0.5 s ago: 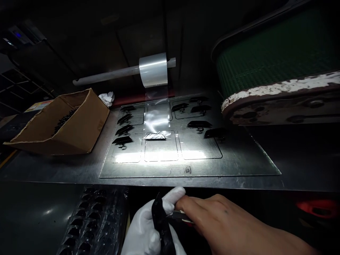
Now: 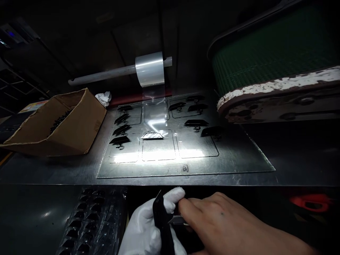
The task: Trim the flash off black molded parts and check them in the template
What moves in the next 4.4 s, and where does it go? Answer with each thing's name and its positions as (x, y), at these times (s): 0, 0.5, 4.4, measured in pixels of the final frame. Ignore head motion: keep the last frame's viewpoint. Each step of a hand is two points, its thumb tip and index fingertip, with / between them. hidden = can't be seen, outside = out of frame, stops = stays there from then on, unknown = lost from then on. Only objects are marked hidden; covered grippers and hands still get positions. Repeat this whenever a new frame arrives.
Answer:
utility knife: (182, 221) (180, 216) (177, 211)
black molded part: (163, 225) (163, 224) (143, 208)
left hand: (159, 225)/(171, 198) (154, 225)/(166, 194) (139, 213)/(140, 196)
right hand: outside/(184, 228) outside/(186, 224) (191, 215)/(174, 203)

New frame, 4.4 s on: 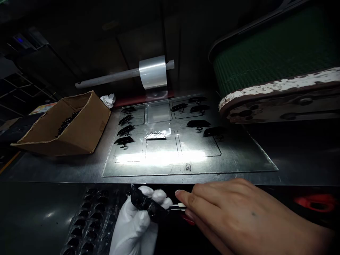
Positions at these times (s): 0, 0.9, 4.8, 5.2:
utility knife: (181, 208) (183, 206) (192, 143) (192, 143)
black molded part: (148, 203) hidden (149, 125) (151, 124)
right hand: (194, 211)/(178, 199) (196, 207)/(178, 192) (159, 126)/(162, 128) (161, 124)/(164, 127)

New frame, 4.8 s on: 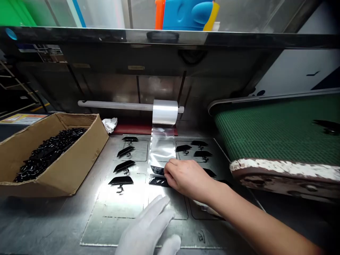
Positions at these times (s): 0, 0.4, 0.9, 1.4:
utility knife: (208, 209) (208, 209) (229, 215) (219, 224)
black molded part: (159, 171) (158, 167) (161, 183) (164, 203)
black molded part: (160, 182) (160, 182) (170, 181) (173, 227)
clear protective film strip: (163, 151) (163, 151) (161, 151) (162, 166)
left hand: (170, 229)/(172, 207) (165, 201)/(169, 192) (166, 184)/(168, 186) (161, 238)/(174, 234)
right hand: (169, 172)/(171, 175) (169, 168)/(171, 172) (241, 223)/(228, 213) (233, 233)/(214, 215)

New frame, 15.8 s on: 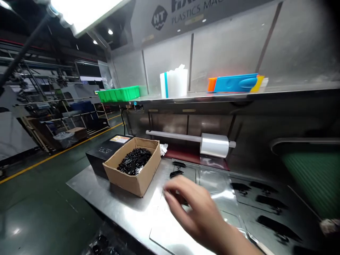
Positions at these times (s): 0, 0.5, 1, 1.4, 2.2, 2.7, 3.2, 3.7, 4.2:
utility knife: (259, 245) outside outside outside outside outside outside hidden outside
right hand: (168, 195)/(163, 194) outside/(255, 249) outside unknown

